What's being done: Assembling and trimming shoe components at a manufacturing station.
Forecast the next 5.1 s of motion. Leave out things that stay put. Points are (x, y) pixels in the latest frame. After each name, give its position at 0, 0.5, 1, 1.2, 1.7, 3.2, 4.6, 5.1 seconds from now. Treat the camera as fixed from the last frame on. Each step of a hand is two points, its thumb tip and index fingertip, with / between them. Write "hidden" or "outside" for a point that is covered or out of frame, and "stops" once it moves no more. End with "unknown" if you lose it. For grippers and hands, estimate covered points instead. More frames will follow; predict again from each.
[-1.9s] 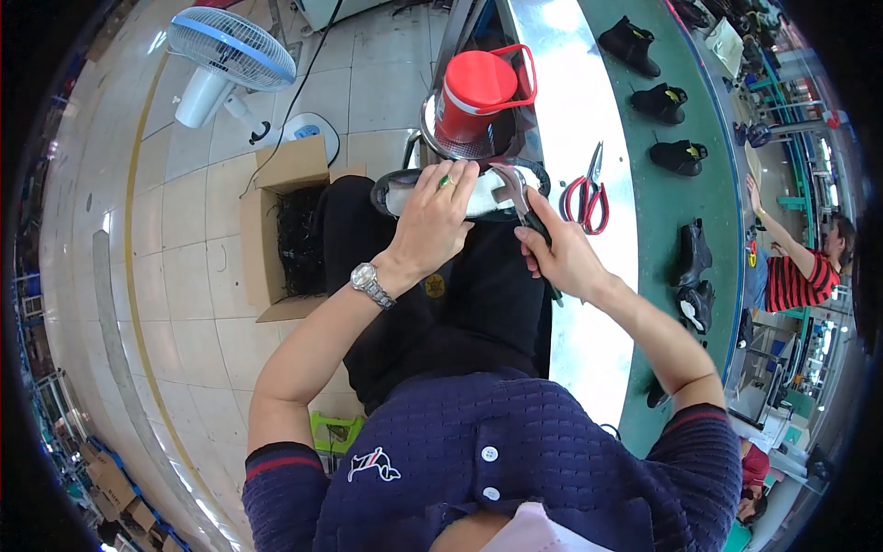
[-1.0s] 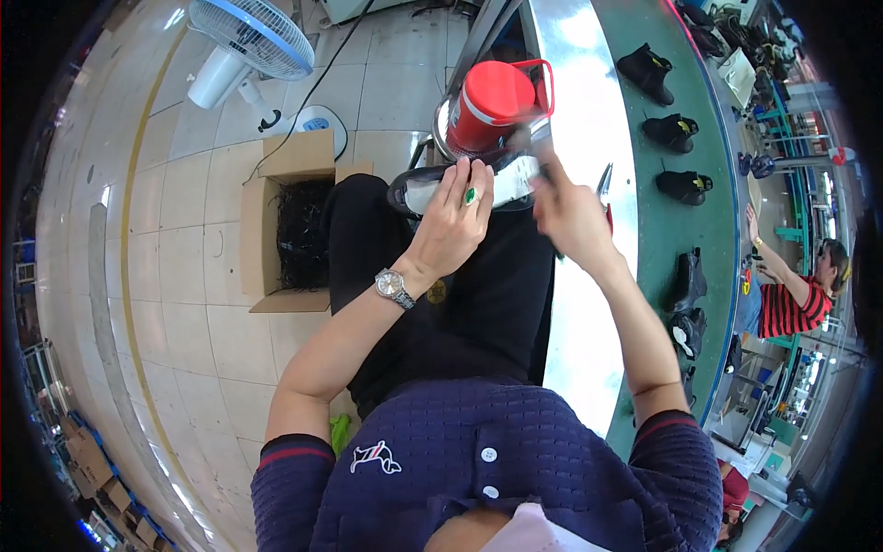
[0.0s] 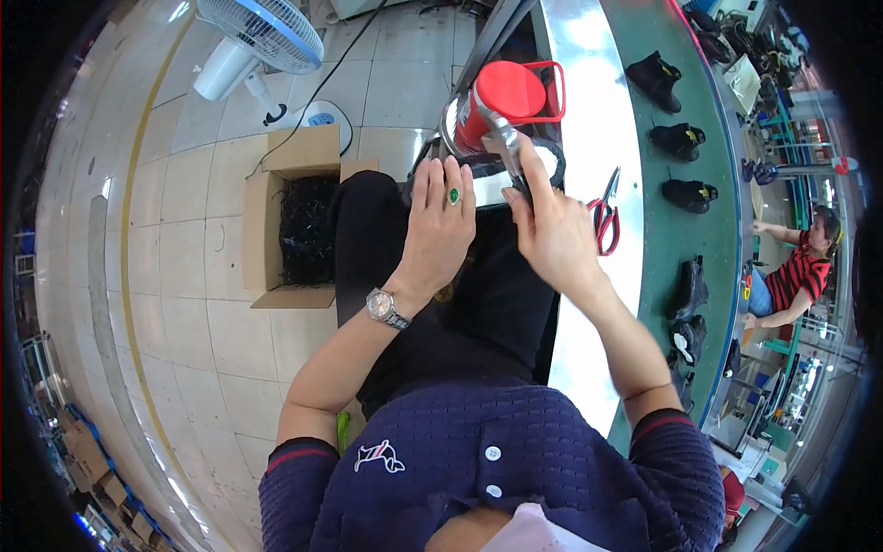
green-handled lasting pliers: (513, 163) (520, 184) (439, 253) (422, 258) (428, 240) (410, 247) (606, 308) (614, 316)
black boot with white insole: (483, 179) (474, 205) (426, 247) (435, 248) (444, 247) (435, 252) (464, 251) (681, 377)
left hand: (457, 205)/(463, 165) (438, 230)/(438, 135) (394, 255)/(389, 253) (408, 264)/(401, 248) (427, 222)/(421, 194) (438, 314)/(439, 271) (442, 354)/(437, 317) (611, 370)/(604, 345)
right hand: (511, 203)/(511, 146) (527, 208)/(524, 161) (474, 281)/(448, 235) (473, 274)/(430, 236) (475, 255)/(422, 204) (443, 271)/(394, 223) (581, 331)/(600, 302) (686, 383)/(688, 387)

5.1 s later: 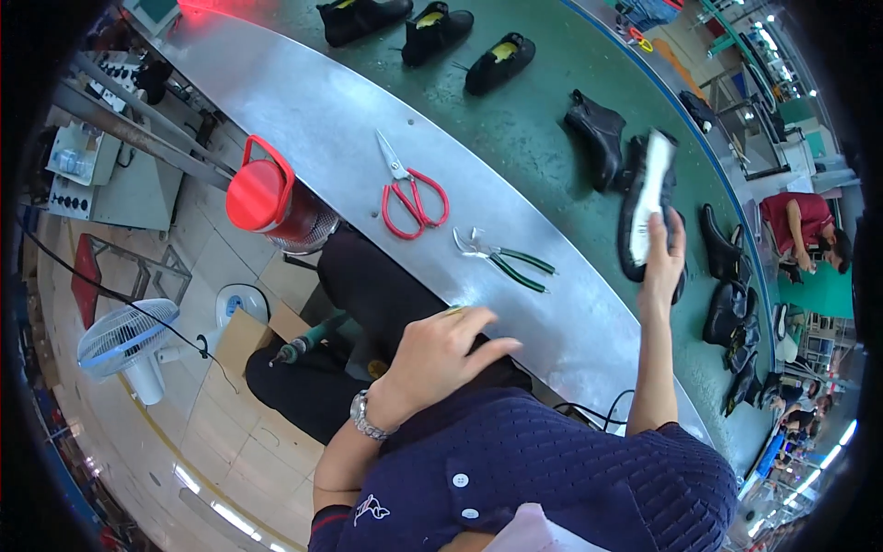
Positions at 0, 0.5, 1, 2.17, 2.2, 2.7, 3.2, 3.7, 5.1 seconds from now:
green-handled lasting pliers: (499, 257) (499, 257) (499, 257) (296, 355) (293, 356) (297, 351) (252, 345) (262, 369) (466, 201)
red-handled scissors: (407, 186) (407, 186) (407, 186) (407, 186) (407, 186) (407, 186) (407, 186) (407, 186) (300, 437)
black boot with white insole: (648, 207) (651, 167) hidden hidden hidden hidden hidden hidden hidden
black boot with white insole: (499, 62) (507, 64) (373, 295) (296, 401) (295, 400) (294, 400) (299, 398) (295, 401) (295, 412)
thin black zip tie: hidden hidden (378, 376) (287, 382) (285, 380) (289, 382) (291, 382) (284, 383) (278, 390)
left hand: (509, 346)/(483, 328) (416, 366)/(403, 349) (406, 347)/(345, 253) (271, 367)/(255, 353) (268, 364)/(255, 347) (266, 361)/(254, 342) (264, 360)/(257, 341) (263, 363)/(251, 340) (277, 395)/(275, 393)
right hand: (653, 219)/(664, 210) (493, 67)/(510, 55) (370, 183)/(430, 190) (308, 380)/(292, 337) (301, 380)/(289, 338) (316, 373)/(288, 336) (290, 361)/(239, 339) (290, 357)/(240, 344) (380, 420)/(390, 398)

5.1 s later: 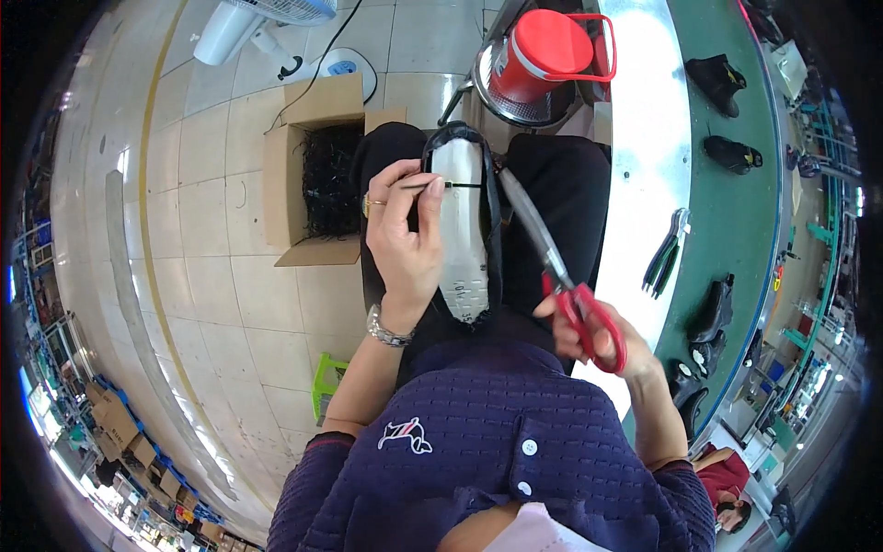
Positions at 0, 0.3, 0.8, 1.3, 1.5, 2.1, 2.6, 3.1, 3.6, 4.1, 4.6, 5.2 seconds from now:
green-handled lasting pliers: (671, 246) (671, 246) (671, 246) (673, 248) (680, 249) (620, 186) (635, 158) (629, 147) (596, 145) (560, 151) (570, 218) (302, 300)
red-handled scissors: (566, 287) (523, 286) (643, 182) (644, 162) stops
black boot with white insole: (464, 228) (466, 221) (478, 221) (538, 190) (540, 139) (551, 161) (544, 150) (537, 148) (530, 144) (534, 148) (501, 201) (440, 229)
thin black zip tie: (444, 185) (453, 178) (203, 190) hidden hidden hidden hidden hidden hidden hidden hidden hidden
left hand: (438, 187)/(434, 182) (443, 183)/(439, 181) (172, 197)/(169, 187) (559, 200)/(558, 158) (557, 111)/(543, 101) (531, 196)/(550, 131) (534, 185)/(548, 138) (537, 182)/(543, 136) (536, 176)/(539, 129) (490, 173)/(497, 123) (472, 228)/(424, 121) (430, 240)/(422, 233)
right hand: (599, 334)/(544, 306) (520, 291)/(516, 333) (635, 200)/(650, 195) (675, 246)/(680, 238) (669, 237)/(673, 217) (588, 211)/(594, 161) (606, 173)/(609, 123) (598, 166)/(602, 113) (579, 174)/(581, 117) (548, 176)/(549, 117) (577, 219)/(579, 174) (500, 258)/(458, 214)

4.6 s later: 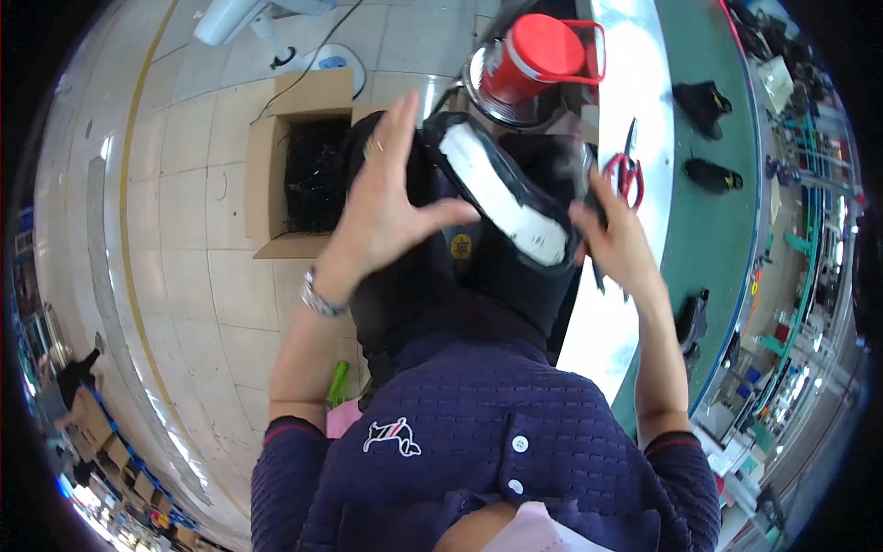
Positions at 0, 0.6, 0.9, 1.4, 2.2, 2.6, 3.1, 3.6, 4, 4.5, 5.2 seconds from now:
green-handled lasting pliers: (588, 200) (329, 259) (384, 249) (306, 193) (229, 332) (320, 313) (681, 274) (659, 347) stops
black boot with white insole: (502, 193) (442, 216) (446, 212) (445, 219) (442, 215) (439, 216) (446, 210) (645, 278) hidden hidden hidden
black boot with white insole: (713, 175) (713, 175) (713, 175) (713, 175) (713, 175) (713, 175) (713, 175) (712, 197) (706, 190) (696, 234) (468, 178)
left hand: (471, 219)/(431, 110) (426, 231)/(418, 224) (427, 193)/(446, 166) (455, 187)/(445, 149) (432, 222)/(435, 181) (419, 238)/(421, 185) (395, 239)/(424, 221) (631, 306)/(655, 251) (656, 284)/(678, 246) (633, 281)/(717, 198) (480, 255)/(437, 138)
right hand: (572, 215)/(576, 173) (499, 248)/(458, 203) (504, 264)/(472, 216) (498, 164)/(449, 114) (489, 217)/(449, 163) (484, 255)/(409, 207) (609, 274)/(631, 246) (718, 198)/(731, 194) (713, 184)/(721, 183) (748, 216)/(737, 212) (623, 159)/(610, 136)

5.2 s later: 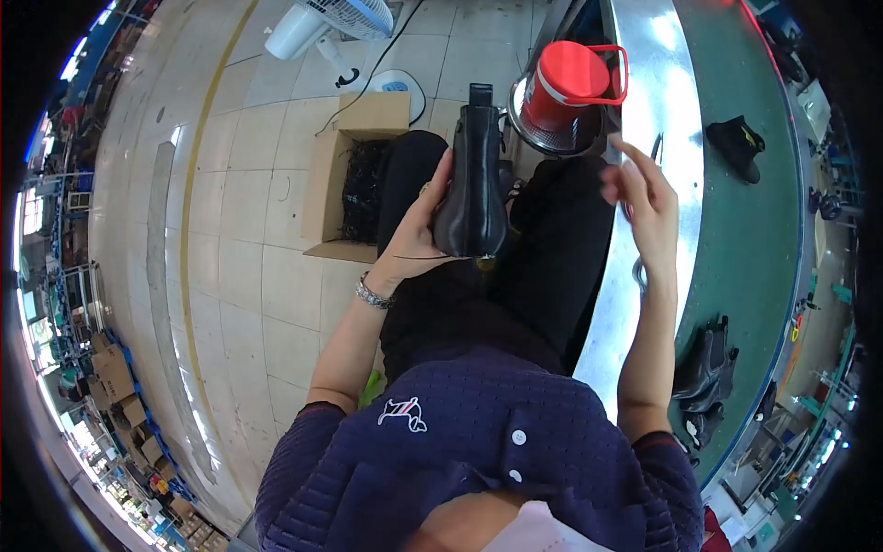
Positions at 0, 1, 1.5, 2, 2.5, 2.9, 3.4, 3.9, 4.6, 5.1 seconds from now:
green-handled lasting pliers: (639, 273) (521, 194) (507, 180) (504, 173) (508, 177) (502, 153) (519, 81) (474, 135) (638, 255) (638, 255)
red-handled scissors: (654, 160) (654, 160) (654, 160) (654, 160) (654, 160) (654, 160) (654, 160) (654, 160) (656, 211) (522, 265)
black boot with white insole: (472, 186) (464, 214) (464, 212) (465, 209) (471, 213) (473, 214) (468, 214) (465, 215) (470, 215) (462, 214)
thin black zip tie: (430, 257) (453, 171) (463, 174) (465, 174) (467, 174) (465, 179) (456, 181) (454, 175) (450, 164) (455, 167)
left hand: (482, 257)/(447, 151) (476, 172)/(448, 137) (472, 150)/(481, 136) (472, 152)/(481, 135) (476, 152)/(481, 136) (472, 145)/(475, 132) (467, 152)/(472, 129) (464, 153)/(473, 128) (465, 162)/(456, 130) (447, 165)/(445, 166)
right hand: (624, 170)/(613, 150) (530, 226)/(528, 183) (504, 209)/(515, 165) (507, 197)/(517, 166) (513, 205)/(522, 161) (528, 193)/(518, 146) (534, 145)/(527, 78) (518, 186)/(504, 130) (643, 230)/(656, 226) (547, 267)/(501, 295)

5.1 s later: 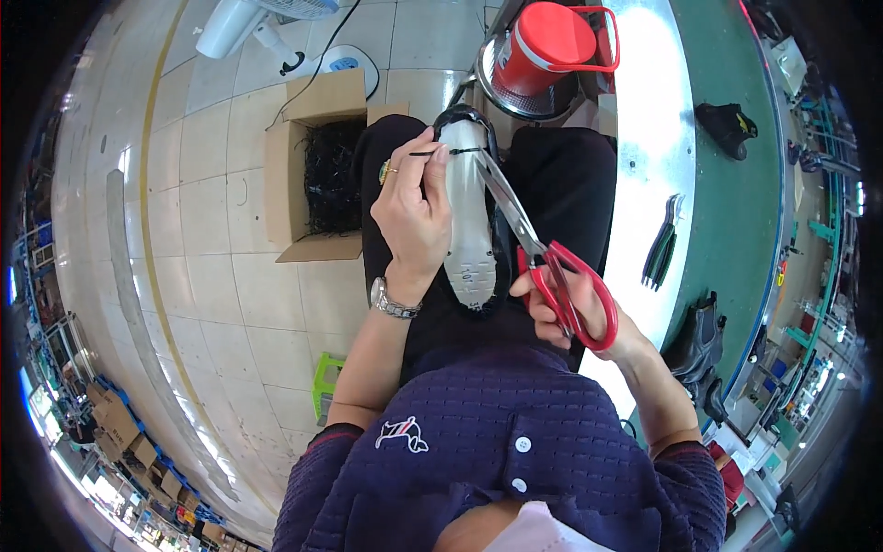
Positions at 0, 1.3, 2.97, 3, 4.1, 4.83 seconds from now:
green-handled lasting pliers: (665, 236) (673, 248) (578, 129) (579, 134) (550, 242) (489, 228)
red-handled scissors: (545, 262) (653, 165) stops
black boot with white insole: (469, 210) (536, 134) (531, 130) (529, 134) (467, 205) (467, 204)
left hand: (439, 151)/(436, 151) (554, 125)/(546, 93) (535, 166)/(539, 124) (536, 165)/(538, 124) (464, 231)/(425, 189) (429, 180)/(455, 160)
right hand: (579, 268)/(519, 292) (676, 243)/(669, 237) (592, 153)/(593, 103) (590, 160)/(588, 106) (548, 259)/(545, 207) (514, 257)/(473, 207)

